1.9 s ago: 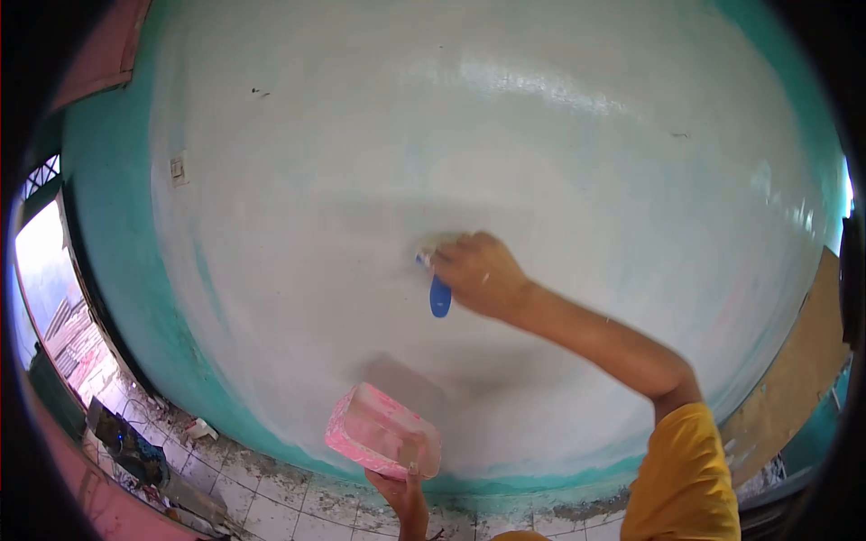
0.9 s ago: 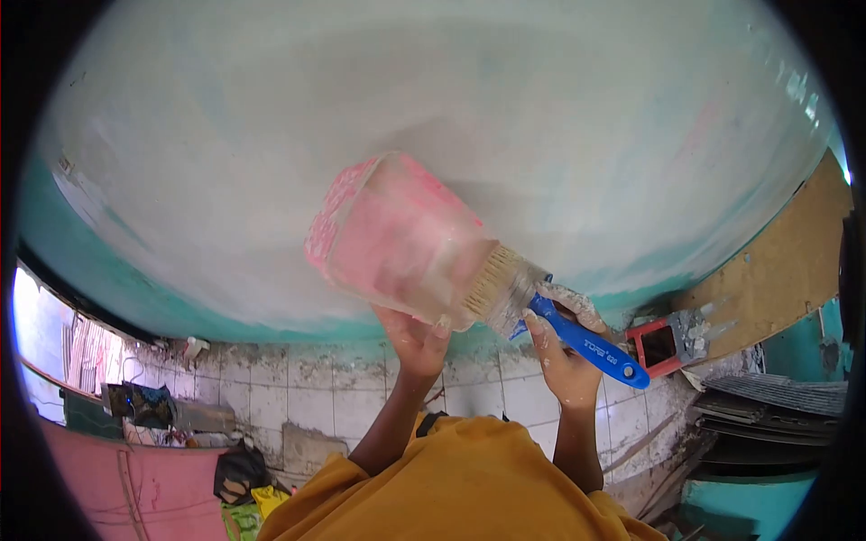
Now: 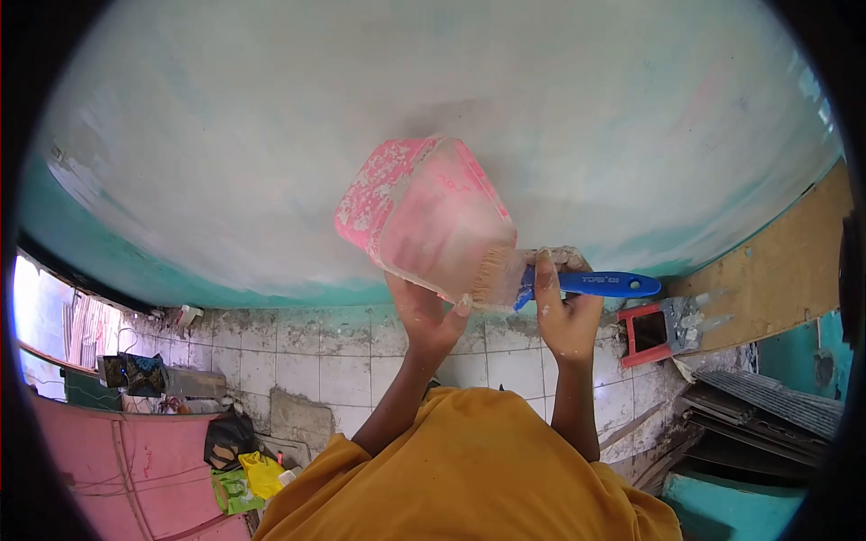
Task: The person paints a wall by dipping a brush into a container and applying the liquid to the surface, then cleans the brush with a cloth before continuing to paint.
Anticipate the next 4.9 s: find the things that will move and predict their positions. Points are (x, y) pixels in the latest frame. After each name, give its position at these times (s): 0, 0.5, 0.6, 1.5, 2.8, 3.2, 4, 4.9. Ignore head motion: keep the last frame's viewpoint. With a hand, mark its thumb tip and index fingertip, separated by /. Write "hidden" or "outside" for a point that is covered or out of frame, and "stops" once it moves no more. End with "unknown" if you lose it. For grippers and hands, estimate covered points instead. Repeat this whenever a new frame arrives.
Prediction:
blue-handled paintbrush: (552, 281) (563, 216) (578, 190) outside hidden hidden hidden hidden
pink plastic paint container: (428, 220) (367, 196) (373, 193) (373, 198) (386, 198) (388, 194) (378, 199) (366, 195)
left hand: (471, 299)/(399, 238) (394, 256)/(350, 218) (398, 257)/(353, 215) (411, 253)/(360, 223) (423, 242)/(370, 227) (431, 235)/(377, 225) (416, 240)/(365, 225) (396, 242)/(354, 222)
right hand: (536, 262)/(534, 264) (558, 199)/(561, 201) (579, 165)/(584, 165) outside unknown

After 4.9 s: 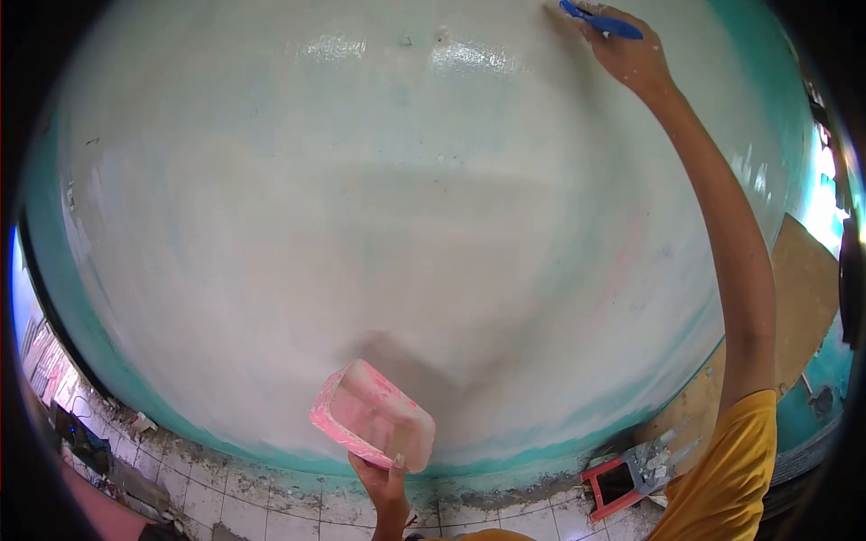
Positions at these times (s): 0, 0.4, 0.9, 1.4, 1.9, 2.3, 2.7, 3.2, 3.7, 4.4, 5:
blue-handled paintbrush: (589, 19) (504, 269) (482, 283) (456, 169) (463, 172) (437, 338) (515, 246) (432, 407) (476, 410) (568, 446) (622, 423)
pink plastic paint container: (372, 417) (372, 415) (371, 415) (369, 414) (372, 417) (347, 415) (338, 414) (335, 415) (378, 390) (519, 408) (568, 392)
left hand: (399, 457)/(360, 434) (400, 455)/(363, 432) (402, 455)/(365, 433) (400, 453)/(362, 431) (410, 448)/(364, 435) (378, 449)/(335, 430) (360, 449)/(326, 427) (350, 453)/(319, 427) (396, 435)/(364, 403) (536, 460)/(497, 420) (587, 428)/(551, 402)
right hand: (579, 30)/(586, 19) (507, 271)/(492, 259) (489, 279)/(477, 263) (466, 167)/(455, 152) (463, 178)/(463, 166) (444, 332)/(435, 317) (511, 259)/(500, 245) (434, 407)/(425, 395) (477, 400)/(480, 385) (556, 450)/(562, 439) (619, 418)/(619, 415)

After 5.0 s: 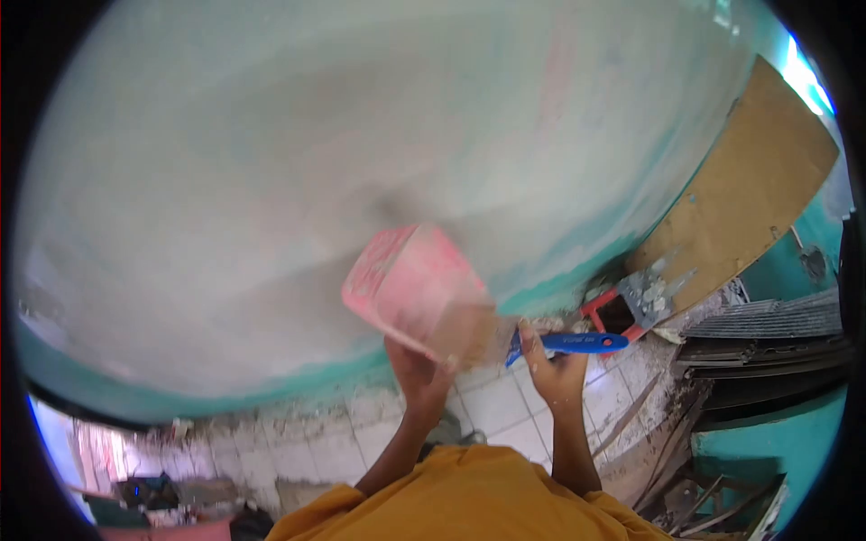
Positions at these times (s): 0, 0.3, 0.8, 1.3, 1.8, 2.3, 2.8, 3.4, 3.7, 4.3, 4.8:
blue-handled paintbrush: (533, 341) (579, 228) hidden outside outside hidden hidden hidden outside outside outside
pink plastic paint container: (418, 293) (389, 257) (384, 259) (435, 272) (421, 281) (395, 296) (384, 321) (390, 314) (399, 309) (406, 295) (400, 263)
left hand: (455, 357)/(397, 313) (415, 313)/(371, 277) (408, 313)/(371, 278) (461, 316)/(420, 291) (444, 327)/(407, 300) (414, 338)/(386, 314) (402, 365)/(376, 339) (406, 355)/(380, 334) (411, 349)/(388, 328) (422, 334)/(396, 316) (416, 295)/(391, 284)
right hand: (525, 331)/(527, 324) (569, 210)/(570, 210) unknown

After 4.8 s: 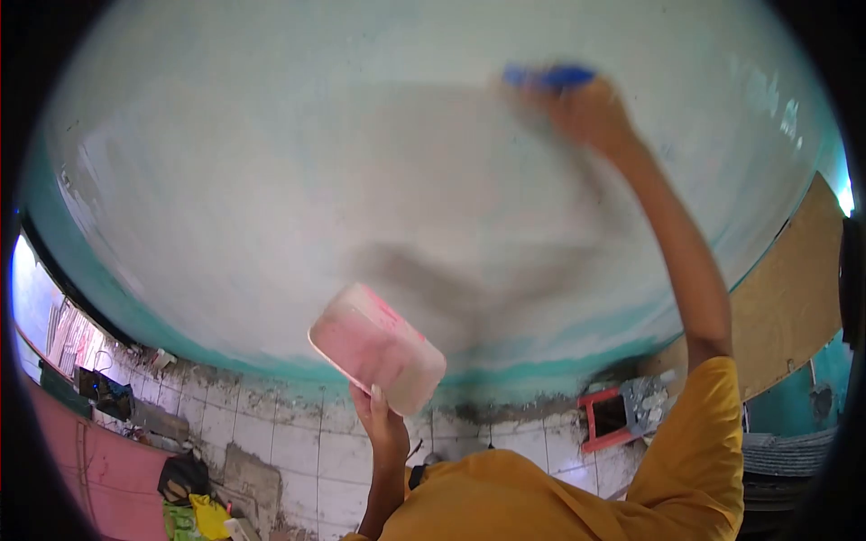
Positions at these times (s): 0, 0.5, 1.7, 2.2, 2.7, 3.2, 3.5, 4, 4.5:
blue-handled paintbrush: (541, 77) (468, 299) (489, 317) (518, 358) (635, 351) (731, 203) outside (695, 12) (679, 20)
pink plastic paint container: (377, 349) (372, 351) (372, 334) (445, 315) (548, 315) (581, 320) (560, 304) (510, 297) (508, 302)
left hand: (376, 388)/(364, 362) (373, 386)/(361, 365) (382, 375)/(360, 350) (473, 374)/(425, 332) (570, 361)/(529, 332) (599, 360)/(560, 334) (582, 347)/(539, 320) (532, 335)/(500, 308) (530, 337)/(498, 309)
right hand: (522, 90)/(543, 88) (478, 296)/(473, 282) (478, 313)/(482, 298) (503, 357)/(508, 345) (628, 343)/(631, 348) (719, 202)/(727, 196) unknown

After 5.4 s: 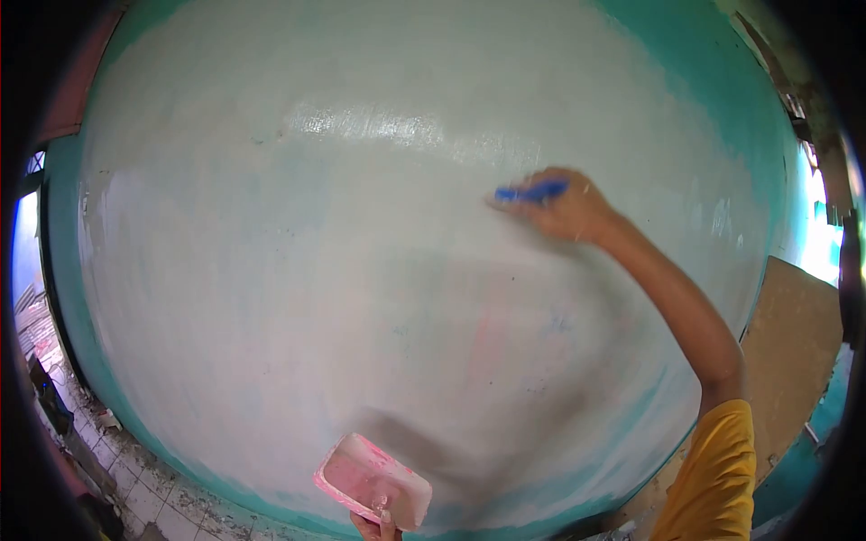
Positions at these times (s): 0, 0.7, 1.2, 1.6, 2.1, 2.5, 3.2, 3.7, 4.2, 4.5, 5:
blue-handled paintbrush: (525, 195) (477, 217) (462, 121) (468, 76) (386, 269) (456, 88) (387, 193) (396, 282) (467, 364) (504, 286) (452, 435)
pink plastic paint container: (374, 483) (355, 479) (341, 478) (339, 479) (327, 478) (330, 479) (340, 483) (343, 477) (375, 475) stops
left hand: (388, 510)/(369, 495) (369, 507)/(352, 495) (355, 506)/(335, 494) (354, 507)/(334, 495) (345, 505)/(324, 492) (347, 509)/(323, 493) (360, 514)/(332, 497) (364, 503)/(337, 492) (394, 505)/(364, 489) (384, 500)/(361, 481) (383, 496)/(364, 480)
right hand: (517, 206)/(513, 194) (478, 222)/(467, 211) (473, 127)/(461, 116) (451, 83)/(459, 73) (393, 261)/(392, 252) (455, 97)/(462, 79) (398, 191)/(394, 176) (408, 287)/(401, 274) (474, 362)/(459, 349) (492, 303)/(494, 290) (459, 435)/(447, 422)

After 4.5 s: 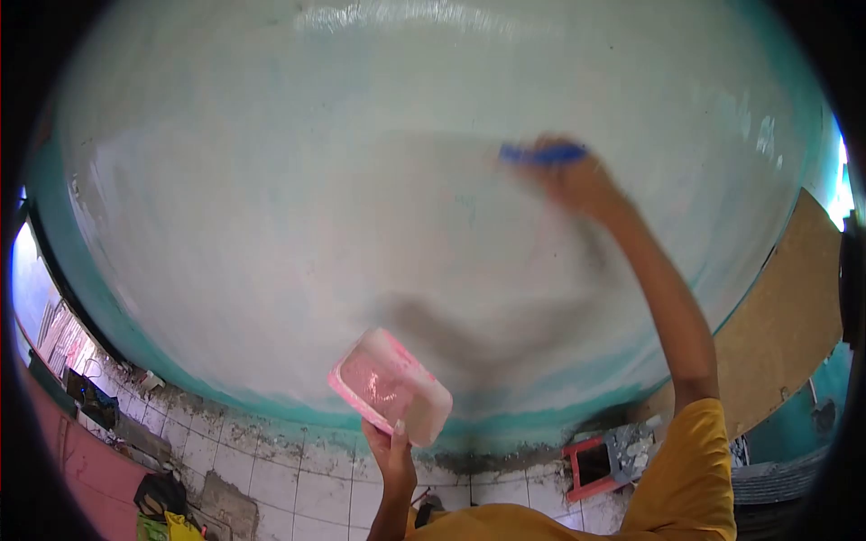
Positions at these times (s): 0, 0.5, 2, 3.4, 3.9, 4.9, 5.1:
blue-handled paintbrush: (536, 156) (478, 335) (594, 397) (655, 377) (703, 313) (736, 124) (707, 168)
pink plastic paint container: (391, 387) (392, 383) (511, 354) (622, 344) (621, 323) (639, 366) (638, 363)
left hand: (400, 424)/(376, 401) (400, 418)/(380, 397) (534, 399)/(497, 365) (641, 380)/(604, 356) (639, 356)/(608, 338) (662, 388)/(628, 388) (660, 387)/(627, 384)
right hand: (521, 176)/(523, 161) (486, 335)/(472, 319) (590, 389)/(590, 383) (653, 368)/(651, 379) (703, 300)/(700, 311) (735, 133)/(733, 128) (713, 172)/(710, 170)

